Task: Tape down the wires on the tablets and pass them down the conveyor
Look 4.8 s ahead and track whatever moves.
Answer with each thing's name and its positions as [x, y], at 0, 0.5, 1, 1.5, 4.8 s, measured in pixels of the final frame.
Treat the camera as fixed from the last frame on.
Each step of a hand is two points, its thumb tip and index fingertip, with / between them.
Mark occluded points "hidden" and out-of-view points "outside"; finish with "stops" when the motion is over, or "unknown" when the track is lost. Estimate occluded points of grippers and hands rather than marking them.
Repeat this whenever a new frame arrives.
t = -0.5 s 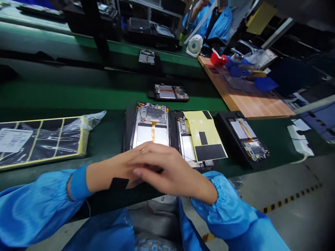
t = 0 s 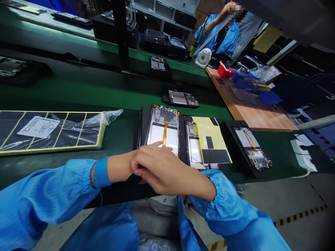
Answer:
small black tape piece: hidden [173, 154] [192, 159] [173, 157] hidden
small black tape piece: hidden [137, 179] [143, 155] hidden [168, 201]
small black tape piece: hidden [132, 178] [138, 152] hidden hidden
small black tape piece: hidden [127, 178] [134, 150] hidden hidden
left hand: [146, 162]/[134, 175] [164, 168]/[171, 164] [168, 149]/[172, 157] [147, 167]/[161, 170] unknown
right hand: [135, 169]/[135, 177] [177, 155]/[178, 161] [207, 172]/[191, 159] [190, 166]/[171, 155] [173, 195]/[178, 210]

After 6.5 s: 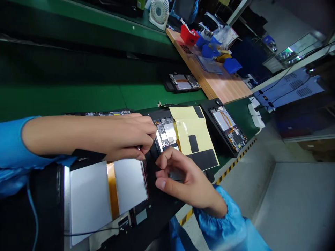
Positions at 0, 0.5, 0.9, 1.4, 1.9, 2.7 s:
yellow backing sheet with black tape patches: [194, 138] [194, 138] [194, 138] [186, 139] stops
small black tape piece: hidden hidden [160, 166] hidden hidden [154, 149]
small black tape piece: [96, 155] [99, 140] [90, 155] [77, 178] [71, 179] [72, 178]
small black tape piece: [81, 153] [84, 137] [75, 152] [60, 177] [53, 177] [55, 176]
left hand: [142, 149]/[134, 155] [143, 142]/[137, 146] [136, 164]/[132, 179] [134, 156]/[132, 173] [124, 152]/[125, 169] [126, 152]/[120, 168]
right hand: [146, 189]/[162, 172] [147, 181]/[153, 176] [147, 177]/[158, 168] [150, 186]/[162, 175] [136, 172]/[146, 166] [138, 163]/[140, 144]

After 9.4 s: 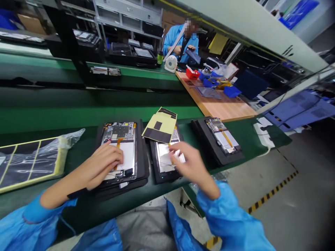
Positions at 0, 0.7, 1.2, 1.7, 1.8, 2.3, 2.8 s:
small black tape piece: [81, 192] [85, 203] hidden hidden hidden hidden hidden
small black tape piece: [72, 195] [77, 204] hidden hidden hidden hidden hidden
left hand: [113, 160]/[119, 167] [118, 178]/[133, 177] [107, 174]/[123, 173] [105, 174]/[120, 172] stops
right hand: [170, 151]/[169, 146] [149, 156]/[149, 153] [128, 176]/[126, 176] [124, 170]/[119, 166] [128, 175]/[122, 170] [123, 181]/[124, 178] [120, 179]/[127, 176]

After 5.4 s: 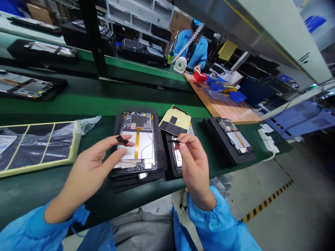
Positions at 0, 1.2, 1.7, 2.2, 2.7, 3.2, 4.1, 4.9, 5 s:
small black tape piece: [174, 142] [158, 152] [155, 145] [157, 153] [156, 157] [158, 156] [158, 156] [152, 157] [152, 157]
small black tape piece: hidden hidden hidden [172, 139] [167, 136] [173, 141] [164, 150] [162, 146] [162, 146]
right hand: [179, 145]/[178, 144] [161, 168]/[166, 146] [155, 163]/[154, 146] [152, 174]/[160, 150] [146, 184]/[157, 155] [149, 182]/[159, 155] [150, 183]/[156, 156] [169, 165]/[151, 161] [170, 165]/[152, 161]

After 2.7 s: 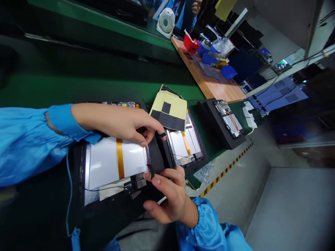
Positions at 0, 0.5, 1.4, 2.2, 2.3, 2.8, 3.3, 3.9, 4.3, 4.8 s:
small black tape piece: [151, 171] [155, 172] [155, 173] [146, 176] stops
small black tape piece: [162, 135] [172, 142] [162, 162] [158, 153] [158, 153] [160, 157] [161, 158] [162, 158] [162, 156] [161, 153]
left hand: [145, 140]/[158, 142] [152, 157]/[174, 142] [146, 163]/[169, 166] [140, 170]/[163, 154] [140, 172]/[163, 154] [143, 172]/[164, 157] [144, 173]/[167, 157] [143, 173]/[166, 157] [142, 174]/[165, 154] [144, 175]/[166, 154]
right hand: [142, 205]/[154, 176] [147, 206]/[157, 177] [149, 213]/[153, 178] [173, 183]/[145, 176] [173, 183]/[147, 176] [172, 185]/[151, 177] [141, 217]/[143, 174] [148, 212]/[151, 170] [142, 212]/[144, 173] [146, 211]/[144, 177]

